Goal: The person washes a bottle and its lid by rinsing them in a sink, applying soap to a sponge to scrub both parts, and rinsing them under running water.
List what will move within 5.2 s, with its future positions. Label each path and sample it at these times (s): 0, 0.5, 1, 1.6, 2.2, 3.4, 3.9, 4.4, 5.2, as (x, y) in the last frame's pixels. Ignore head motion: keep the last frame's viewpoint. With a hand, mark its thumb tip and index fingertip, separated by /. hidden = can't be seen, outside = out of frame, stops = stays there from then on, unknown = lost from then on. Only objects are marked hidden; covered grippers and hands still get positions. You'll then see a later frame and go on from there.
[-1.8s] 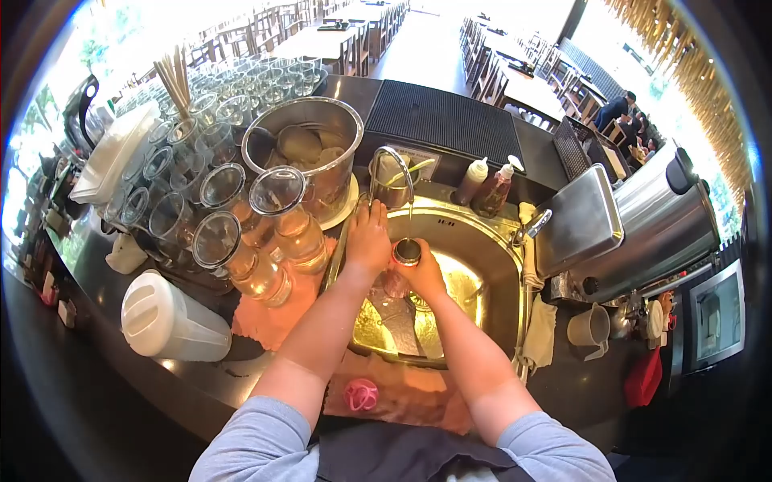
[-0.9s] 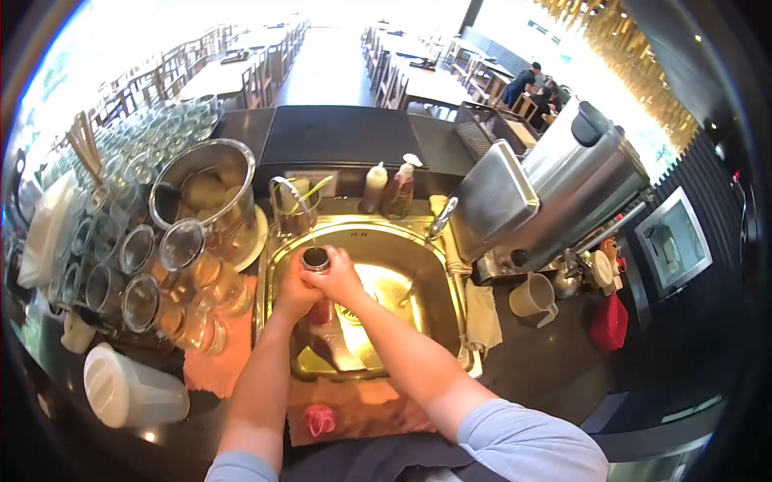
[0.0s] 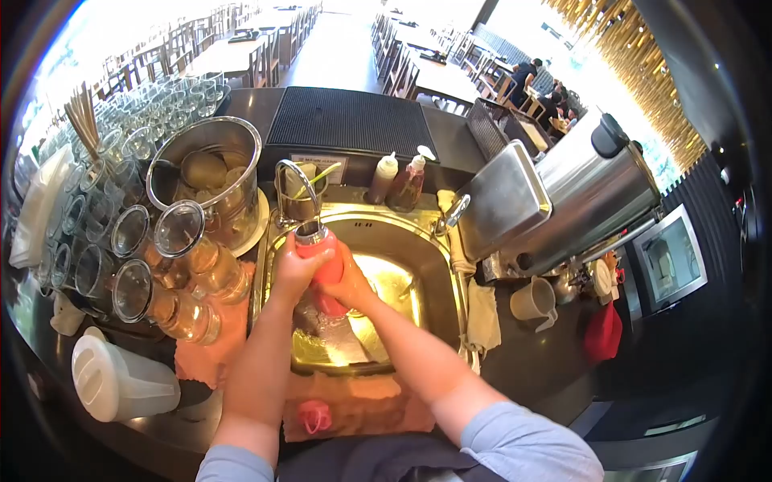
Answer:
pink metal water bottle: (323, 266) (323, 282) (338, 279) (366, 290) (360, 296) (342, 290) (340, 289) (319, 261) (318, 286)
left hand: (332, 250)/(317, 229) (333, 265)/(318, 243) (336, 254)/(316, 230) (307, 267)/(332, 270) (306, 270)/(323, 273) (328, 254)/(319, 263) (325, 246)/(308, 229) (336, 255)/(312, 227) (329, 253)/(297, 234)
right hand: (315, 284)/(331, 235) (317, 295)/(330, 262) (367, 277)/(339, 288) (409, 270)/(407, 260) (408, 275)/(400, 272) (371, 283)/(345, 296) (365, 285)/(343, 291) (341, 287)/(352, 259) (309, 273)/(328, 243)

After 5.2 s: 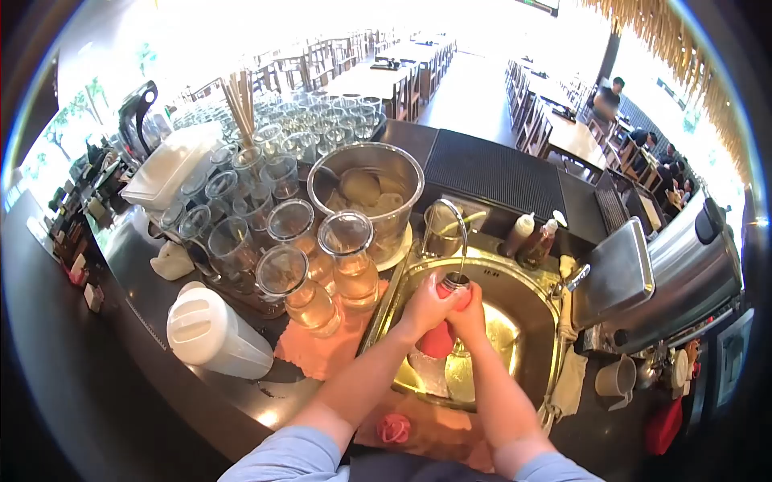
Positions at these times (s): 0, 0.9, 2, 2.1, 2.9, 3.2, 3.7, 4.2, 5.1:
pink metal water bottle: (442, 317) (449, 319) (449, 313) (445, 319) (451, 344) (470, 340) (479, 350) (458, 333) (445, 311)
left hand: (462, 290)/(436, 267) (462, 294)/(443, 273) (447, 277)/(438, 268) (447, 276)/(441, 268) (465, 292)/(464, 292) (443, 291)/(453, 300) (440, 313)/(441, 317) (417, 357)/(409, 345) (398, 450)/(399, 411)
right hand: (437, 304)/(460, 282) (443, 310)/(471, 281) (439, 306)/(467, 279) (438, 313)/(464, 283) (462, 328)/(475, 291) (463, 304)/(451, 302) (475, 312)/(462, 311) (469, 314)/(477, 302) (474, 370)/(488, 344)

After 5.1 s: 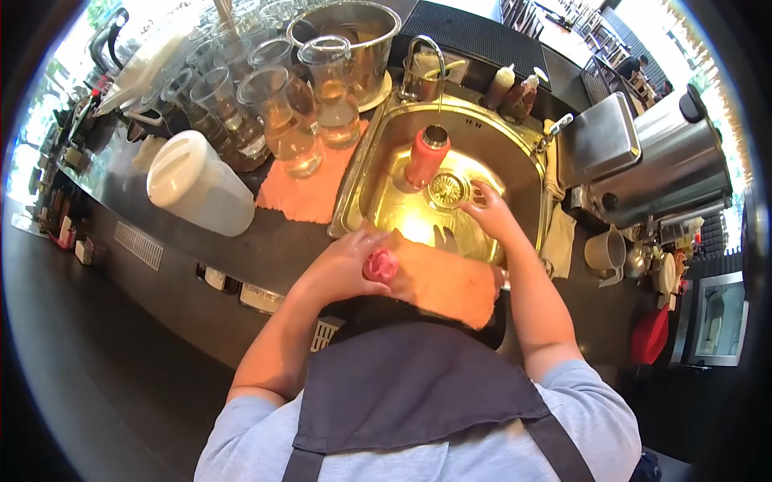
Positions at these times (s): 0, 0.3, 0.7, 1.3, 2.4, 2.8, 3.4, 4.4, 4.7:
pink bottle lid: (380, 265) (379, 262) (445, 202) (466, 219) (481, 240) (455, 228) (420, 234) stops
left hand: (386, 281)/(384, 233) (382, 287)/(381, 247) (476, 216)/(452, 172) (477, 212)/(519, 221) (499, 220)/(547, 244) (486, 243)/(481, 204) (452, 254)/(428, 225) stops
right hand: (461, 204)/(473, 181) (492, 246)/(497, 228) (519, 282)/(521, 263) (523, 311)/(526, 294) (459, 317)/(451, 294) (470, 316)/(465, 290) stops

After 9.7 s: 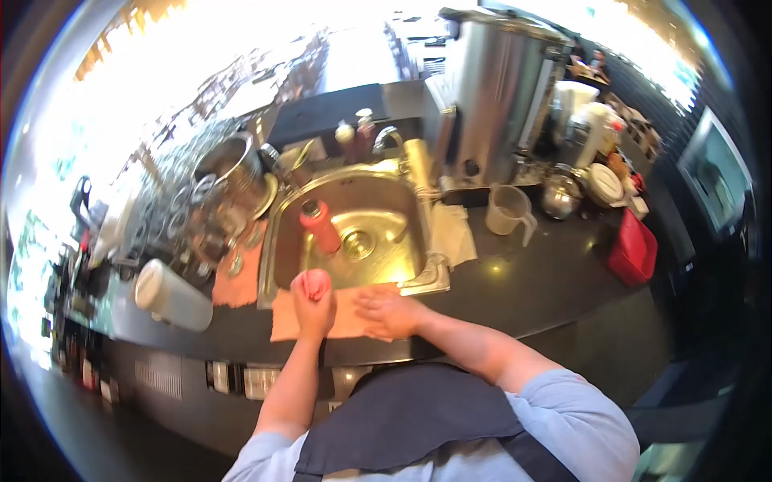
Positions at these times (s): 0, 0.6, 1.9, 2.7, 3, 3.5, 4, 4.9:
pink metal water bottle: (320, 227) (320, 227) (319, 229) (316, 227) (317, 227) (317, 228) (318, 228) (301, 198)
pink bottle lid: (315, 284) (274, 248) (292, 208) (293, 212) (292, 212) (291, 210) (293, 212) hidden
left hand: (324, 289)/(305, 272) (261, 237)/(269, 233) (287, 186)/(290, 198) (286, 188)/(293, 199) (286, 188)/(291, 198) (286, 189)/(292, 193) (287, 188)/(290, 199) (281, 193)/(282, 195)
right hand: (369, 331)/(359, 310) (323, 276)/(319, 262) (306, 229)/(325, 197) (306, 228)/(321, 201) (307, 229)/(322, 202) (304, 232)/(325, 201) (307, 229)/(323, 201) (280, 207)/(292, 156)

